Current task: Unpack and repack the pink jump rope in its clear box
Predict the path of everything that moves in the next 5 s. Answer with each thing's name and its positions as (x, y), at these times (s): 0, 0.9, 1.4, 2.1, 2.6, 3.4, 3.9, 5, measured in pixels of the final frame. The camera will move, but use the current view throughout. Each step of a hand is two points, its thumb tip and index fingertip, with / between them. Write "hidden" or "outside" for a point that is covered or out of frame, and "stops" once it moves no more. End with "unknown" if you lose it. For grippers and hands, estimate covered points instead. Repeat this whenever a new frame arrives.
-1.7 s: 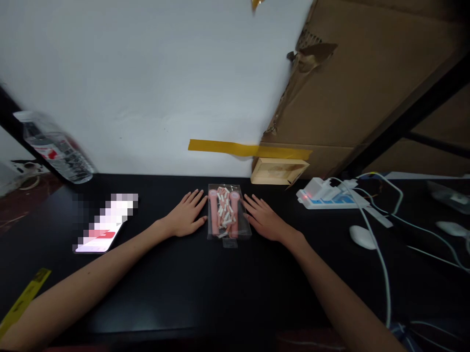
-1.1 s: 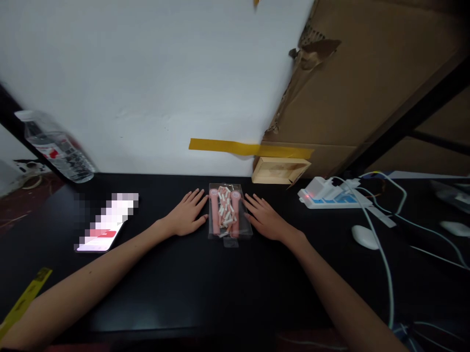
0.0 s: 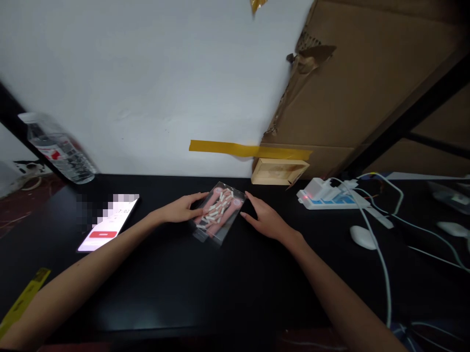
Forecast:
pink beaded jump rope: (218, 212) (212, 207) (214, 208) (215, 209) (218, 212) (218, 211) (222, 211) (230, 208)
clear plastic box: (219, 212) (207, 207) (207, 208) (209, 209) stops
left hand: (206, 209)/(212, 192) (213, 226)/(216, 195) unknown
right hand: (243, 213)/(243, 190) (233, 227)/(234, 193) (235, 227)/(234, 202) (238, 215)/(241, 188) (235, 215)/(231, 209) (235, 214)/(232, 212) (241, 211)/(240, 212) (241, 223)/(233, 199)

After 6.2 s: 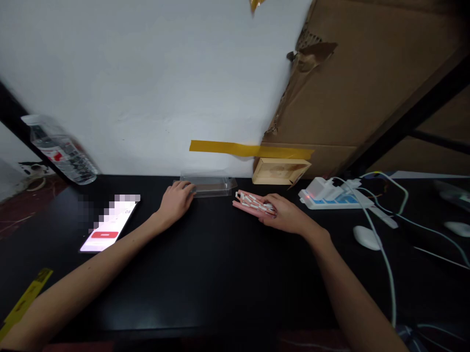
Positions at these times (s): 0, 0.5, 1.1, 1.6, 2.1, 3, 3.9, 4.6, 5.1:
pink beaded jump rope: (254, 204) (232, 212) (226, 213) (225, 210) (223, 210) (222, 210) (224, 214) (225, 210) (224, 202)
clear plastic box: (205, 186) (217, 182) stops
left hand: (194, 192)/(196, 188) (200, 196)/(205, 189) (216, 221)/(215, 200) (216, 222)/(215, 205) (213, 224)/(215, 200) (214, 223)/(214, 200) (224, 230)/(223, 204) (218, 223)/(223, 204) (215, 213)/(217, 202)
right hand: (263, 218)/(258, 203) (242, 228)/(234, 204) (232, 227)/(230, 200) (241, 229)/(239, 195) (237, 226)/(238, 195) (239, 227)/(240, 196) (236, 232)/(233, 199) (239, 218)/(235, 196) (235, 218)/(240, 188)

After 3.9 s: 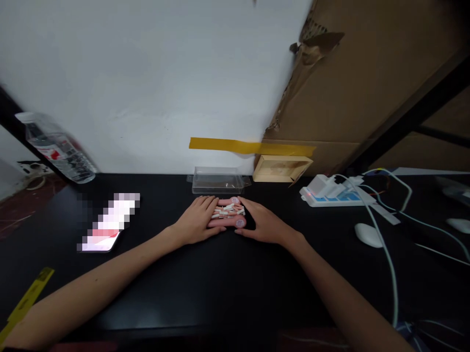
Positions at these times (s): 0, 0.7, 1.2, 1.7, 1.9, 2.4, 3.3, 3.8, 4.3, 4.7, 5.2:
pink beaded jump rope: (224, 212) (225, 208) (225, 200) (223, 216) (225, 217) (220, 217) (222, 216) (221, 216) (222, 217) (222, 218) (221, 209)
left hand: (225, 228)/(223, 202) (219, 221)/(224, 202) (215, 211)/(217, 200) (231, 227)/(240, 227) (230, 222)/(240, 226) (235, 225)/(236, 220) (230, 225)/(238, 221) (230, 224)/(236, 223) (230, 225)/(235, 222) (230, 226)/(236, 225) (230, 221)/(231, 211)
right hand: (237, 230)/(233, 197) (239, 216)/(235, 194) (236, 216)/(241, 186) (228, 183)/(208, 188) (227, 184)/(209, 190) (223, 187)/(207, 191) (231, 179)/(208, 187) (230, 178)/(211, 188) (231, 177)/(208, 185) (233, 175)/(205, 191) (234, 174)/(211, 178)

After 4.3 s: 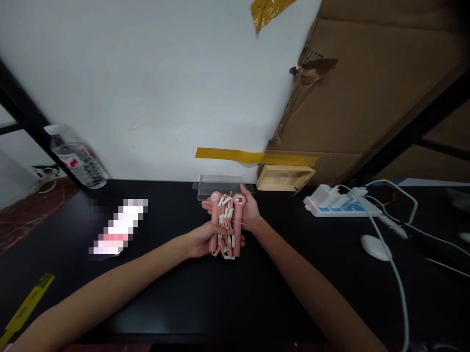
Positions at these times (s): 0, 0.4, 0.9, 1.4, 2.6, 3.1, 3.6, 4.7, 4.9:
pink beaded jump rope: (226, 225) (227, 225) (226, 217) (223, 214) (224, 215) (222, 218) (227, 221) (249, 220) (249, 223)
clear plastic box: (222, 186) (222, 186) (222, 186) (222, 186) (222, 186) (222, 186) (222, 188) (205, 200) (205, 202)
left hand: (234, 233)/(240, 231) (235, 234)/(240, 233) (234, 229)/(236, 219) (204, 218)/(216, 209) (221, 228)/(226, 207) (219, 226)/(224, 207) (212, 210)/(215, 192) (202, 202)/(200, 187) (200, 205)/(202, 188)
right hand: (236, 185)/(214, 194) (238, 184)/(210, 199) (239, 183)/(217, 187) (231, 219)/(225, 206) (231, 234)/(221, 224) (228, 231)/(223, 208) (235, 237)/(229, 215) (257, 235)/(248, 210) (257, 236)/(247, 211)

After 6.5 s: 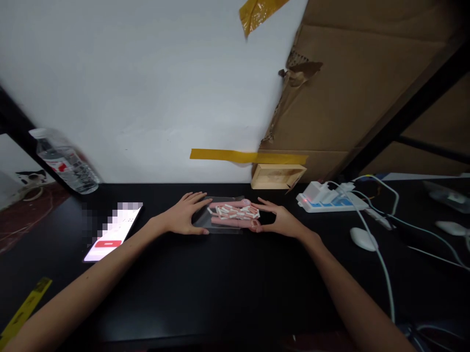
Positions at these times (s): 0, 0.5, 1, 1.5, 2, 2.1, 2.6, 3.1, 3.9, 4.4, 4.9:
pink beaded jump rope: (234, 213) (229, 211) (225, 209) (227, 211) (225, 212) (224, 212) (224, 212) (221, 209) stops
left hand: (207, 234)/(213, 200) (207, 227)/(207, 196) (213, 226)/(208, 196) (212, 228)/(212, 199) (218, 230)/(213, 202) (218, 231)/(213, 202) (217, 229)/(213, 201) (215, 225)/(211, 198) (214, 231)/(210, 204) stops
right hand: (255, 229)/(250, 204) (253, 227)/(250, 210) (245, 224)/(241, 202) (248, 228)/(245, 201) (240, 226)/(239, 202) (239, 226)/(238, 202) (252, 212)/(249, 201) (252, 217)/(243, 205) (244, 221)/(234, 211) (249, 215)/(245, 205) (239, 228)/(238, 204)

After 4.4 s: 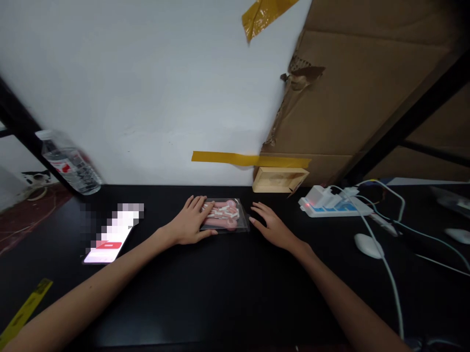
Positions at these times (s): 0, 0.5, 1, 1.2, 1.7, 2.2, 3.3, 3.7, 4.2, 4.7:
left hand: (217, 233)/(215, 204) (217, 234)/(215, 203) (216, 229)/(214, 203) (212, 219)/(212, 212) (204, 222)/(210, 204) (204, 223)/(210, 205) (206, 227)/(212, 207) (209, 226)/(212, 207) (210, 226)/(212, 209) (211, 222)/(212, 208)
right hand: (250, 219)/(247, 209) (240, 232)/(239, 208) (240, 230)/(239, 210) (249, 218)/(246, 209) (243, 218)/(237, 203) (243, 229)/(238, 206) (244, 230)/(239, 206) (246, 225)/(240, 207) stops

